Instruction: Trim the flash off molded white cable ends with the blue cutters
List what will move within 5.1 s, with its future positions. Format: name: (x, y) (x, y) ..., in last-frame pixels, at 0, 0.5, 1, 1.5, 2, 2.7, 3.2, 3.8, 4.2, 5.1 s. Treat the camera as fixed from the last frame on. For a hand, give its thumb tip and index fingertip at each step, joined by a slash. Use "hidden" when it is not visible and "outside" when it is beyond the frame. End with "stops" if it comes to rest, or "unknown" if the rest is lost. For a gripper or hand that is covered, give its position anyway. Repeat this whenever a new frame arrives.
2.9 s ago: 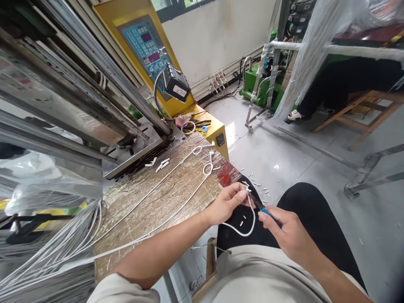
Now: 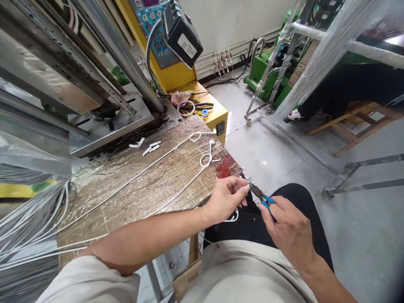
blue-handled cutters: (264, 199) (275, 194) (270, 189) (267, 189) (269, 189) (269, 191) (271, 187) (271, 187) (273, 186) (277, 185)
white cable with molded end: (248, 183) (255, 195) (258, 196) (255, 197) (256, 198) (256, 196) (258, 204) (258, 201) stops
left hand: (255, 186)/(250, 187) (260, 193)/(258, 198) (263, 200)/(258, 199) (254, 201)/(254, 205) (258, 203)/(257, 205) (261, 195)/(257, 203) (265, 204)/(264, 211) (263, 204)/(262, 210) (262, 205)/(262, 210) (261, 200)/(263, 207)
right hand: (262, 206)/(272, 220) (268, 202)/(268, 200) (262, 195)/(260, 198) (258, 195)/(256, 196) (260, 196)/(259, 201) (261, 198)/(258, 196) (263, 195)/(262, 203) (261, 196)/(261, 201) (263, 197)/(261, 202) (267, 197)/(264, 202)

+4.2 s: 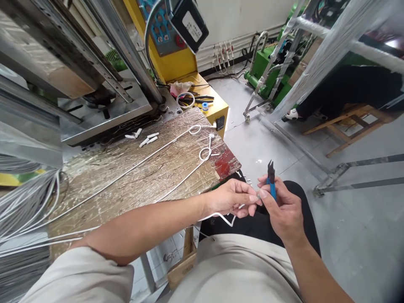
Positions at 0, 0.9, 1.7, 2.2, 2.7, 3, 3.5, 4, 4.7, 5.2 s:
blue-handled cutters: (271, 182) (275, 181) (271, 193) (273, 185) (289, 183) (278, 187) (303, 191) (297, 190) (291, 199) (274, 195)
white cable with molded end: (257, 194) (259, 196) (256, 188) (258, 195) (261, 193) (261, 194) (276, 202) (223, 185) hidden hidden
white cable with molded end: (210, 140) (210, 140) (210, 140) (210, 140) (210, 140) (210, 140) (210, 140) (210, 143) (260, 204) (245, 206)
left hand: (261, 200)/(260, 205) (260, 195)/(260, 202) (259, 191)/(256, 190) (264, 201)/(254, 198) (260, 196)/(252, 205) (264, 198)/(255, 208) (281, 207)/(270, 214) (211, 153)/(207, 152) (263, 203)/(245, 203) (267, 202)/(254, 206)
right hand: (261, 193)/(259, 197) (265, 192)/(262, 197) (268, 202)/(266, 205) (264, 192)/(260, 192) (271, 192)/(269, 188) (264, 193)/(262, 195) (280, 195)/(278, 194) (283, 194)/(278, 189) (281, 204)/(266, 204) (258, 203)/(254, 203)

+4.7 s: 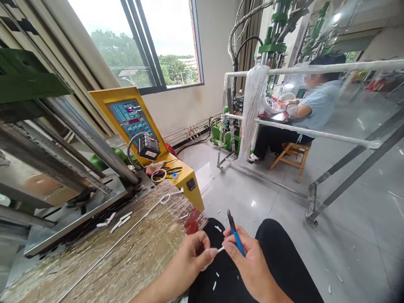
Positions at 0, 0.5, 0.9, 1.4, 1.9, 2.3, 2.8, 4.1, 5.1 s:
blue-handled cutters: (235, 234) (226, 235) (223, 237) (226, 240) (219, 251) (203, 271) (222, 241) (229, 244) (228, 243)
white cable with molded end: (220, 250) (207, 256) (210, 250) (214, 248) (205, 263) (204, 259) (215, 238) (213, 238) (211, 235)
left hand: (219, 247)/(209, 254) (212, 243)/(213, 253) (215, 239)/(215, 249) (218, 244)/(220, 252) (212, 235)/(214, 237) (215, 243)/(216, 246) (214, 242)/(217, 241) (213, 237)/(215, 245) (211, 233)/(213, 241)
right hand: (225, 241)/(223, 247) (213, 248)/(216, 251) (211, 253)/(220, 259) (211, 254)/(217, 248) (217, 258)/(210, 253) (212, 275)/(206, 278) (211, 249)/(213, 255) (228, 252)/(234, 256) (227, 250)/(232, 255)

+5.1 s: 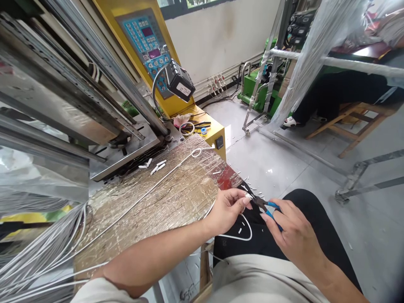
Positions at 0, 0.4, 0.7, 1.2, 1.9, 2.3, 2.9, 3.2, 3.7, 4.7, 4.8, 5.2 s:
blue-handled cutters: (266, 208) (265, 210) (266, 210) (268, 215) (268, 215) (267, 215) (268, 218) (269, 223) (271, 218) (258, 214) stops
white cable with molded end: (249, 197) (248, 198) (247, 198) (249, 202) (249, 202) (250, 204) (252, 206) (251, 209) (254, 202) (244, 197) stops
left hand: (252, 196)/(251, 203) (251, 198)/(249, 203) (251, 199)/(249, 205) (251, 202)/(251, 208) (252, 202)/(251, 211) (252, 204)/(252, 214) (254, 211)/(256, 208) (256, 216)/(254, 214) (259, 211)/(244, 210) (241, 198)/(240, 210) (242, 199)/(241, 210) (245, 200)/(243, 210)
right hand: (265, 214)/(270, 220) (264, 214)/(269, 220) (265, 216)/(274, 230) (269, 222)/(274, 225) (269, 222)/(275, 227) (268, 221)/(283, 240) (270, 225)/(286, 243) (271, 229)/(289, 248) (270, 226)/(277, 240) (256, 219)/(263, 230) stops

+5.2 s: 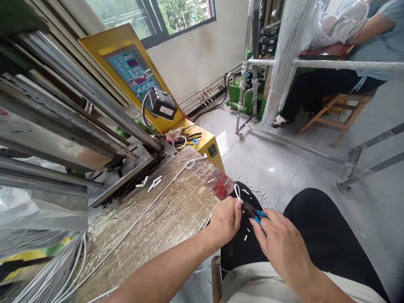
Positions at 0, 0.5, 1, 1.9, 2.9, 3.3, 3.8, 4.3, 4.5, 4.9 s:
blue-handled cutters: (255, 215) (257, 216) (260, 208) (263, 208) (260, 219) (269, 214) (261, 216) (266, 222) (263, 218) (266, 226)
white cable with molded end: (240, 199) (240, 198) (241, 200) (244, 206) (243, 203) (242, 201) (242, 202) (243, 203) (242, 203) (245, 205)
left hand: (239, 204)/(240, 214) (241, 204)/(240, 214) (239, 201)/(241, 211) (241, 206)/(242, 220) (245, 200)/(244, 215) (243, 197)/(242, 213) (242, 197)/(243, 212) (244, 199)/(244, 216) (244, 198)/(244, 214) (246, 202)/(249, 216)
right hand: (253, 220)/(260, 230) (255, 220)/(265, 234) (259, 211)/(265, 217) (267, 210)/(275, 217) (260, 223)/(276, 245) (269, 225)/(277, 236) (262, 223)/(269, 229) (264, 226)/(278, 245) (264, 225)/(272, 233) (266, 224)/(273, 250)

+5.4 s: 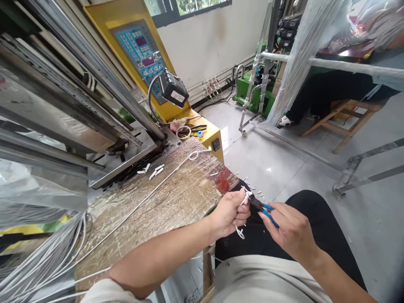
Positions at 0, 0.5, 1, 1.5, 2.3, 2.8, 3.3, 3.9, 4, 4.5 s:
blue-handled cutters: (263, 208) (268, 207) (265, 208) (259, 215) (324, 185) (269, 194) (272, 192) (269, 193) (271, 191) (276, 195)
white cable with molded end: (247, 194) (253, 198) (249, 194) (248, 192) (249, 190) (254, 204) (255, 200) (255, 203) (256, 203) (261, 206)
left hand: (249, 189)/(244, 203) (253, 193)/(253, 205) (250, 193)/(253, 190) (248, 191)/(249, 187) (247, 194)/(248, 207) (253, 202)/(258, 213) (252, 200)/(255, 212) (251, 203)/(257, 218) (252, 204)/(258, 220) (257, 210)/(260, 226)
right hand: (263, 214)/(269, 219) (268, 210)/(276, 216) (263, 212)/(269, 218) (262, 212)/(257, 228) (318, 189)/(328, 206) (261, 199)/(262, 204) (265, 196)/(263, 194) (256, 200)/(259, 205) (258, 200)/(261, 205) (261, 203)/(263, 208)

